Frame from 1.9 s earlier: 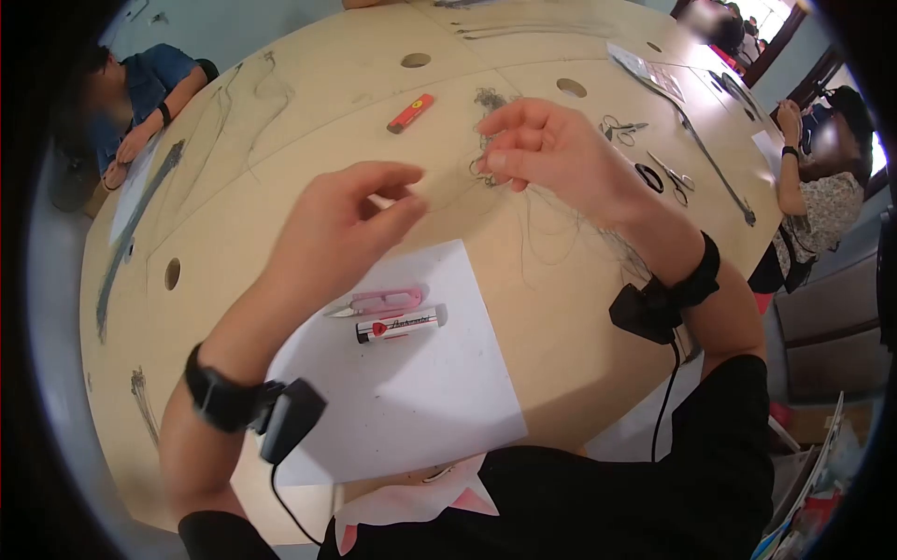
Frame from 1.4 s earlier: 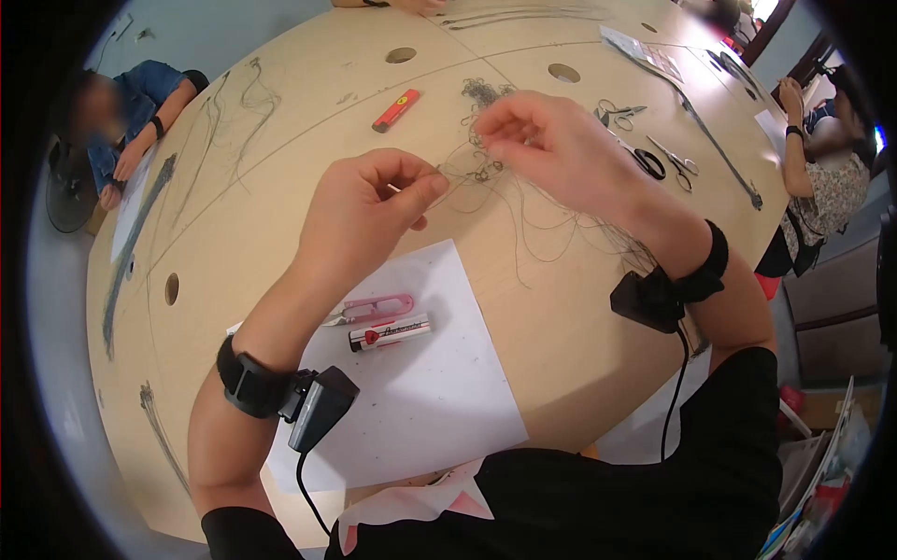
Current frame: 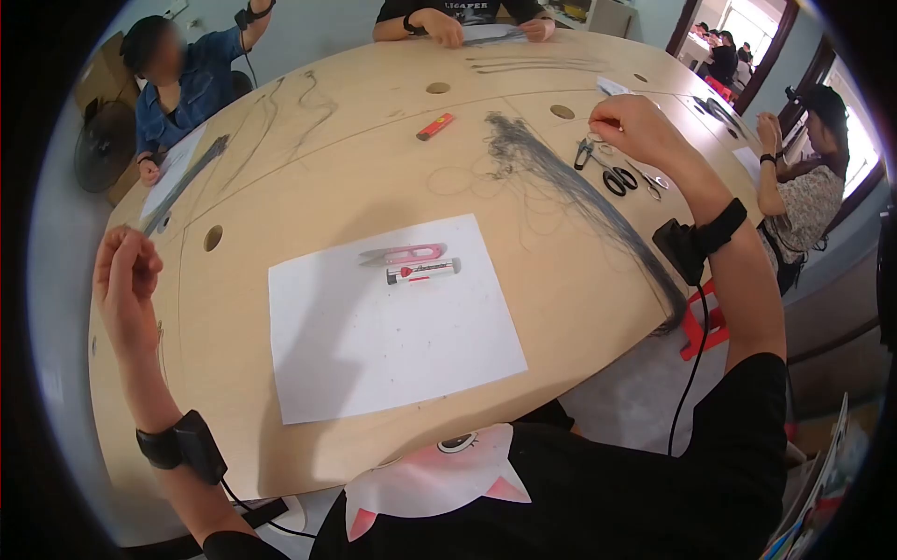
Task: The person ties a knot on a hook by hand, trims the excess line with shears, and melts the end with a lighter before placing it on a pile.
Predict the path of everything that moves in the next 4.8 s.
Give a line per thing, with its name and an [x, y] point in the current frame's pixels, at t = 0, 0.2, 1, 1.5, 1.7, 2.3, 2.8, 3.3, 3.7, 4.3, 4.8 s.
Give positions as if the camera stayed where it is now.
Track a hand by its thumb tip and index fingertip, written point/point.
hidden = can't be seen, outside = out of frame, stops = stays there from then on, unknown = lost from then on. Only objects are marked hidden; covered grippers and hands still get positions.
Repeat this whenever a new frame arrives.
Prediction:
fishhook with thin line: [149, 238] [131, 282] [369, 312] [325, 235] [329, 232] [340, 232] [338, 228] [340, 230] [337, 226] [342, 227] [334, 226]
left hand: [128, 234]/[135, 240] [118, 281]/[123, 288] [358, 328]/[355, 323] [309, 241]/[323, 233] [314, 234]/[326, 232] [330, 239]/[337, 244] [345, 241]/[353, 244] [335, 238]/[347, 248] [332, 237]/[341, 247] [337, 238]/[343, 239] [328, 237]/[333, 240]
right hand: [595, 124]/[597, 121] [665, 177]/[666, 165] [385, 328]/[380, 314] [336, 240]/[329, 250] [340, 232]/[334, 247] [349, 237]/[351, 234] [348, 219]/[346, 231] [345, 223]/[346, 233] [347, 223]/[346, 232] [351, 223]/[358, 231] [360, 223]/[365, 228]

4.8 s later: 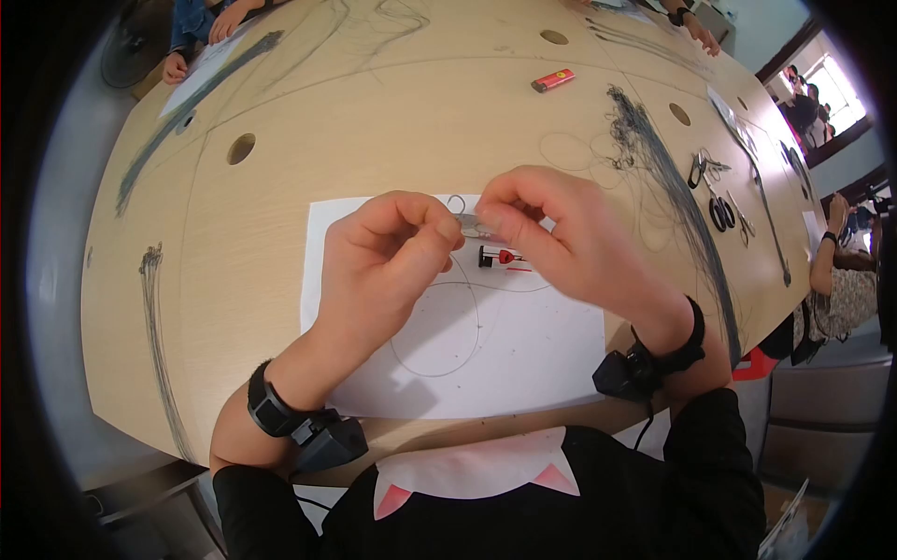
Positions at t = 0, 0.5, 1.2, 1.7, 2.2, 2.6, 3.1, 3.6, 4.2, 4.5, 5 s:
fishhook with thin line: [457, 209] [433, 188] [414, 175] [430, 187] [438, 196] [431, 187] [446, 204] stops
pink thread snips: [474, 227] [496, 231] [505, 147] [540, 172] [543, 224] [526, 227] [491, 245] [495, 224] [484, 221] stops
left hand: [446, 225]/[450, 227] [423, 201]/[429, 208] [404, 196]/[412, 195] [415, 202]/[423, 211] [428, 216]/[438, 219] [420, 213]/[431, 208] [433, 224]/[434, 207] [426, 222]/[445, 214] [439, 226]/[451, 213] stops
right hand: [498, 214]/[498, 219] [527, 241]/[520, 227] [512, 181]/[508, 170] [512, 191]/[513, 181] [481, 263]/[510, 202] [470, 260]/[496, 214] [498, 231]/[462, 278] [468, 253]/[488, 203] stops

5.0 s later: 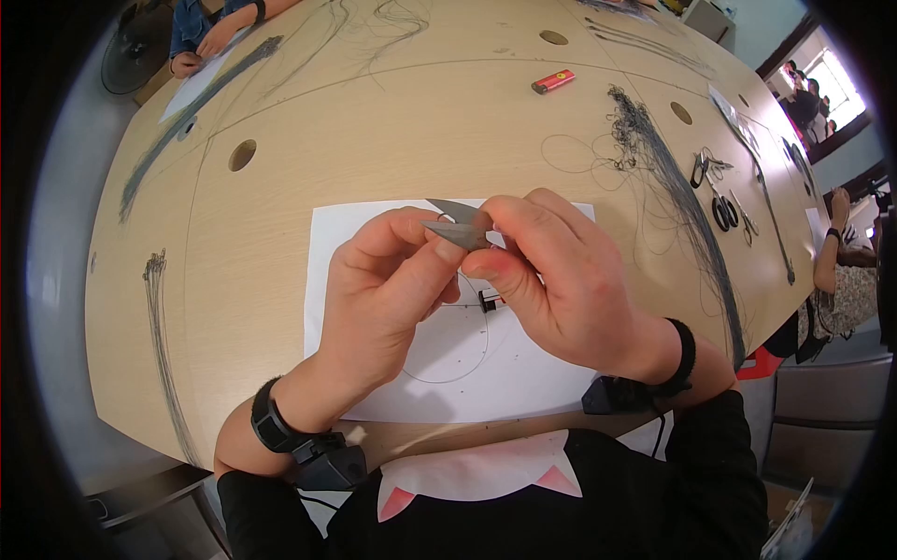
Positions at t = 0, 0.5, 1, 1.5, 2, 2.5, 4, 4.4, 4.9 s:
fishhook with thin line: [448, 221] [446, 221] [445, 222] [436, 222] [433, 221] [473, 262] [478, 250] [486, 248] [481, 240]
pink thread snips: [484, 231] [481, 232] [481, 234] [479, 236] [498, 225] [512, 251] [514, 258] [535, 220] [540, 226]
left hand: [445, 241]/[449, 229] [442, 248]/[446, 225] [441, 246]/[448, 231] [437, 236]/[444, 224] [435, 237]/[433, 222] [466, 273]/[456, 266] [471, 267]/[472, 252] [469, 255]/[481, 250] [479, 270]/[482, 249]
right hand: [469, 268]/[490, 222] [471, 269]/[492, 225] [465, 277]/[488, 229] [467, 279]/[484, 237] [476, 263]/[493, 224] [488, 274]/[499, 246] [500, 269]/[505, 248] [504, 250]/[503, 258] [508, 242]/[505, 247]

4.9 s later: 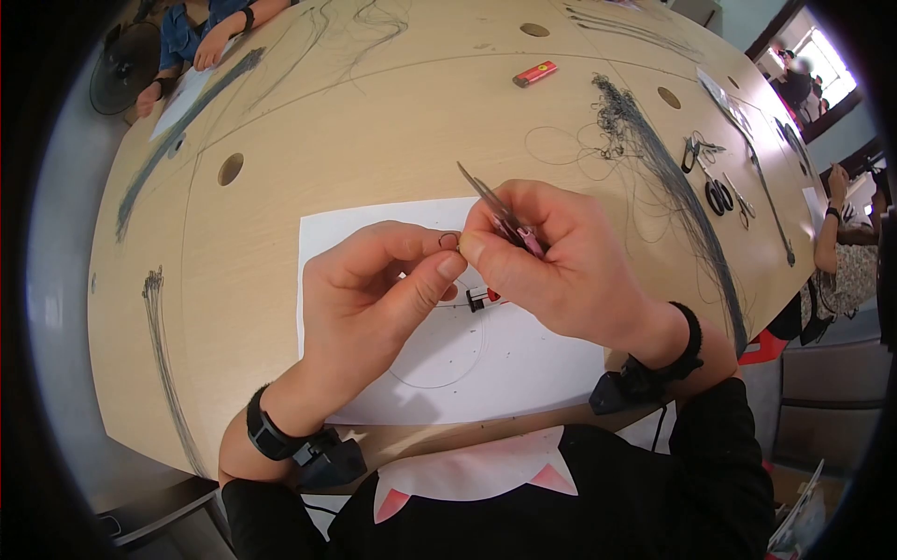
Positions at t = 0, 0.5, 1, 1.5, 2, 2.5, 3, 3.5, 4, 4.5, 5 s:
fishhook with thin line: [451, 242] [439, 238] [425, 230] [418, 228] [415, 230] [411, 232] [409, 232] [411, 226] [448, 243] stops
pink thread snips: [510, 224] [502, 234] [472, 242] [468, 238] [466, 238] [465, 239] [467, 239] [485, 221] [507, 227] [517, 197] [508, 193]
left hand: [452, 272]/[455, 250] [435, 260]/[438, 255] [412, 248]/[429, 241] [417, 246]/[429, 232] [420, 248]/[428, 235] [424, 252]/[432, 238] [419, 245]/[427, 233] [419, 245]/[424, 234] [451, 267]/[461, 261] [457, 273]/[456, 263] [444, 277]/[437, 273]
right hand: [475, 243]/[477, 248] [464, 264]/[470, 247] [449, 274]/[467, 209] [450, 275]/[463, 216] [452, 275]/[463, 221] [451, 277]/[462, 223] [450, 276]/[467, 222] [458, 256]/[476, 208] [482, 252]/[458, 235] [480, 227]/[484, 232] [486, 242]/[480, 203]

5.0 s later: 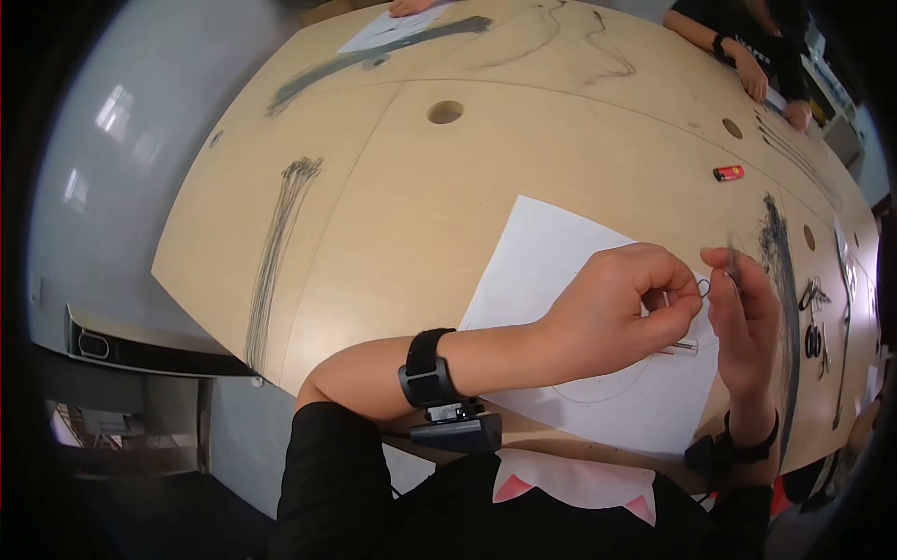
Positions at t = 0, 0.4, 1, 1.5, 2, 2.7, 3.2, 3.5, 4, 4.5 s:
fishhook with thin line: [702, 288] hidden hidden hidden [288, 181] hidden hidden hidden hidden hidden
pink thread snips: [733, 272] [678, 280] [679, 290] [681, 286] [672, 270] stops
left hand: [689, 310]/[683, 305] [163, 153]/[312, 130] unknown
right hand: [704, 298]/[712, 269] [677, 295]/[682, 271] [675, 303]/[681, 281] [677, 298]/[681, 276] [673, 284]/[671, 258] [675, 283]/[673, 260] unknown

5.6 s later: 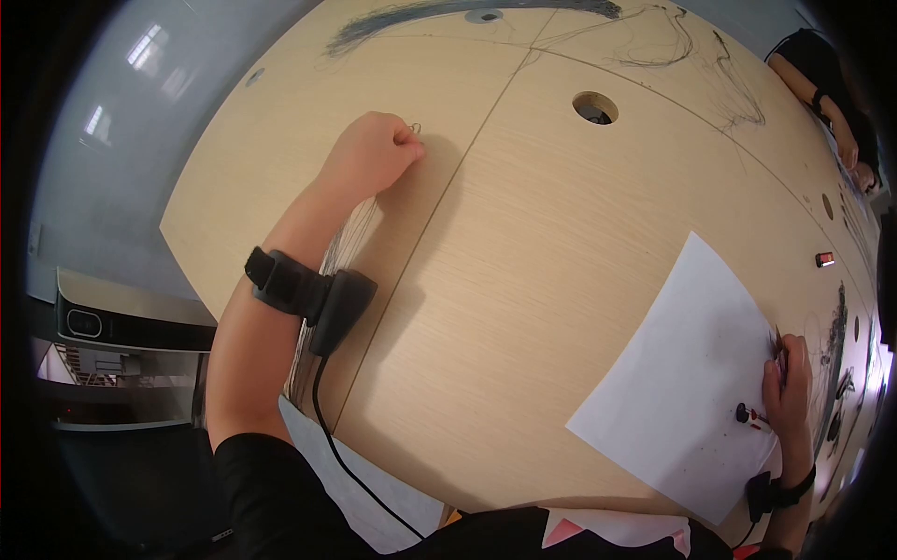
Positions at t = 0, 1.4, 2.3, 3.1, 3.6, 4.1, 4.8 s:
pink thread snips: [781, 357] [778, 358] [791, 363] [790, 375] [790, 375] hidden hidden
fishhook with thin line: [415, 133] [399, 100] [828, 373] [806, 298] hidden hidden [856, 431]
left hand: [416, 149]/[408, 150] [404, 78]/[410, 95] [837, 368]/[820, 383] [686, 388]/[696, 354] [587, 459]/[664, 399] unknown
right hand: [776, 366]/[783, 344] [776, 367]/[784, 345] [824, 392]/[829, 372] [801, 282]/[794, 287] unknown

